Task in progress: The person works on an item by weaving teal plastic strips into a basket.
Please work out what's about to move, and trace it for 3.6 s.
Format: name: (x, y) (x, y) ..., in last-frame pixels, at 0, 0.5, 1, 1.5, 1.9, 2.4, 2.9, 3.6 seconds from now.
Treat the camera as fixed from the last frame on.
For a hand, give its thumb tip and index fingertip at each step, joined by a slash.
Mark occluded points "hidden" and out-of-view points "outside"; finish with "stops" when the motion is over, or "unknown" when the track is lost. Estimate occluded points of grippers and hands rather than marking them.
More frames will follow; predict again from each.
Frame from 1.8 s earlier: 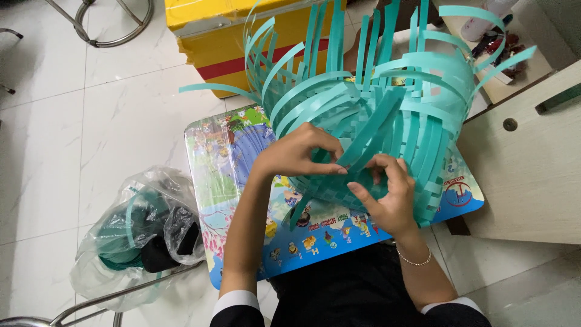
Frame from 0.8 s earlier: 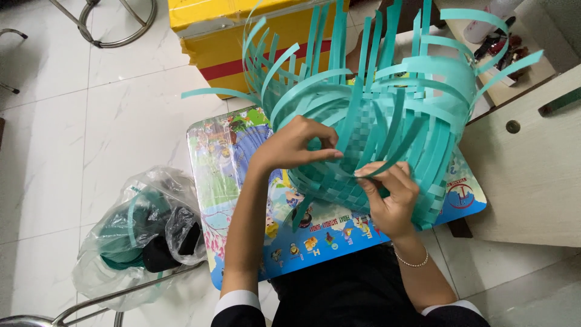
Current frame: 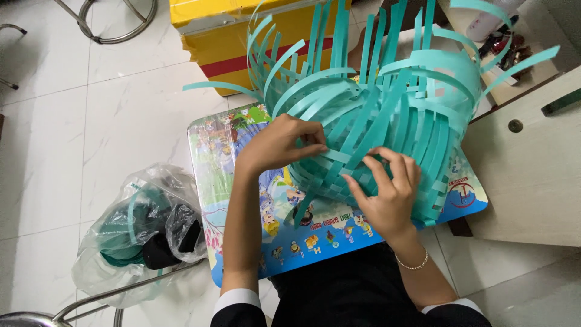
left hand: (327, 152)/(324, 150) (323, 153)/(323, 150) (322, 150)/(329, 144) (321, 155)/(327, 144) (319, 157)/(326, 143) (319, 159)/(327, 143) (319, 156)/(330, 134) (320, 155)/(329, 137)
right hand: (346, 170)/(361, 163) (341, 175)/(360, 160) (346, 179)/(364, 157) (355, 188)/(373, 163) (352, 198)/(367, 170) (350, 197)/(366, 175) (355, 190)/(377, 170) (363, 191)/(385, 172)

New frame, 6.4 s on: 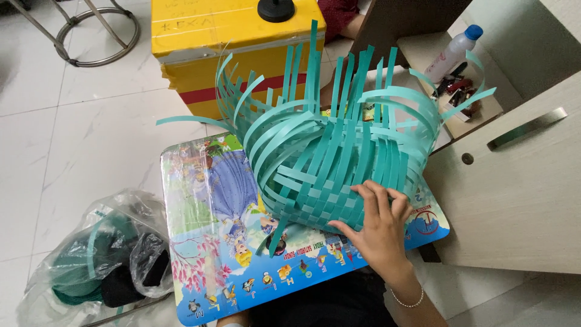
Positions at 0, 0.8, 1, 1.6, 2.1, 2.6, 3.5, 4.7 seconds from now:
teal woven plastic-strip basket: (338, 159) (343, 160) (341, 161) (342, 159) (347, 169) (344, 167) stops
right hand: (328, 225)/(354, 190) (331, 220)/(356, 188) (327, 222)/(353, 187) (334, 229)/(355, 185) (391, 234)/(419, 199) (386, 241)/(408, 204) (385, 241)/(405, 210) (457, 200)/(445, 204)

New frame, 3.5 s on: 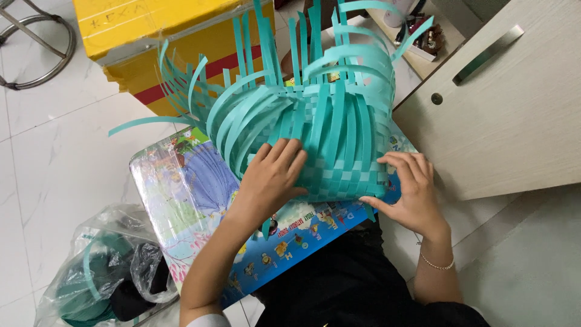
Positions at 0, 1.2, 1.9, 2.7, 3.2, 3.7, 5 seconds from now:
left hand: (299, 191)/(299, 160) (299, 188)/(297, 154) (300, 192)/(301, 158) (340, 165)/(318, 126) (377, 159)/(385, 139) (387, 158)/(392, 142) (353, 126)/(363, 98)
right hand: (363, 196)/(377, 161) (427, 139)/(417, 146) (410, 152)/(401, 169) (412, 160)/(395, 165) (425, 153)/(413, 150) (428, 160)/(420, 157) (392, 154)/(389, 147)

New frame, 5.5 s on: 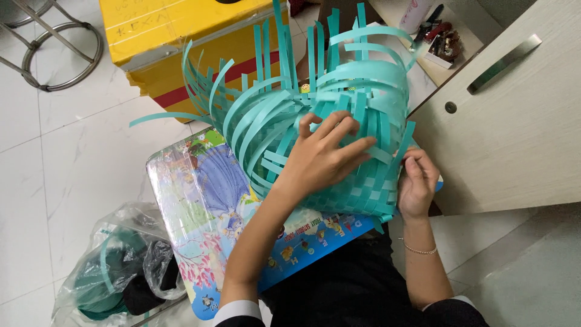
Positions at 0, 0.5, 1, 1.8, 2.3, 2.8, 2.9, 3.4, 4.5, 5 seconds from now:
left hand: (369, 151)/(368, 143) (361, 167)/(348, 164) (355, 173)/(364, 166) (369, 148)/(382, 153) (374, 149)/(383, 143) (376, 158)/(393, 129) (378, 165)/(395, 128) (389, 176)/(393, 179) (377, 156)/(387, 161) (366, 149)/(376, 139)
right hand: (410, 157)/(400, 163) (410, 155)/(400, 163) (395, 165)/(398, 156) (406, 174)/(401, 181) (407, 176)/(402, 181) (399, 171)/(404, 173) (413, 169)/(409, 167) (391, 159)/(386, 154) (392, 170)/(395, 159) (379, 166)/(377, 159)

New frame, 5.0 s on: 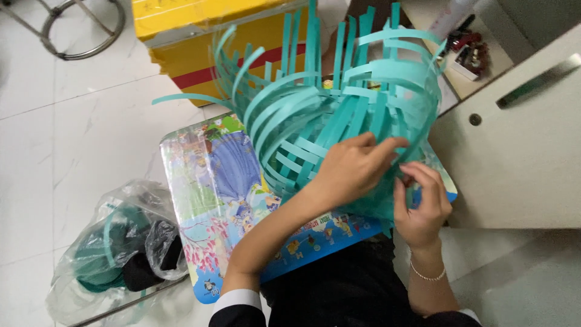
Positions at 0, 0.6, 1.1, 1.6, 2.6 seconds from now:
left hand: (392, 154)/(404, 144) (365, 145)/(376, 147) (378, 154)/(384, 154) (388, 146)/(402, 135) (381, 153)/(383, 157)
right hand: (401, 172)/(401, 165) (373, 174)/(376, 153) (397, 170)/(393, 171) (398, 172)/(392, 170) (383, 168)/(385, 165)

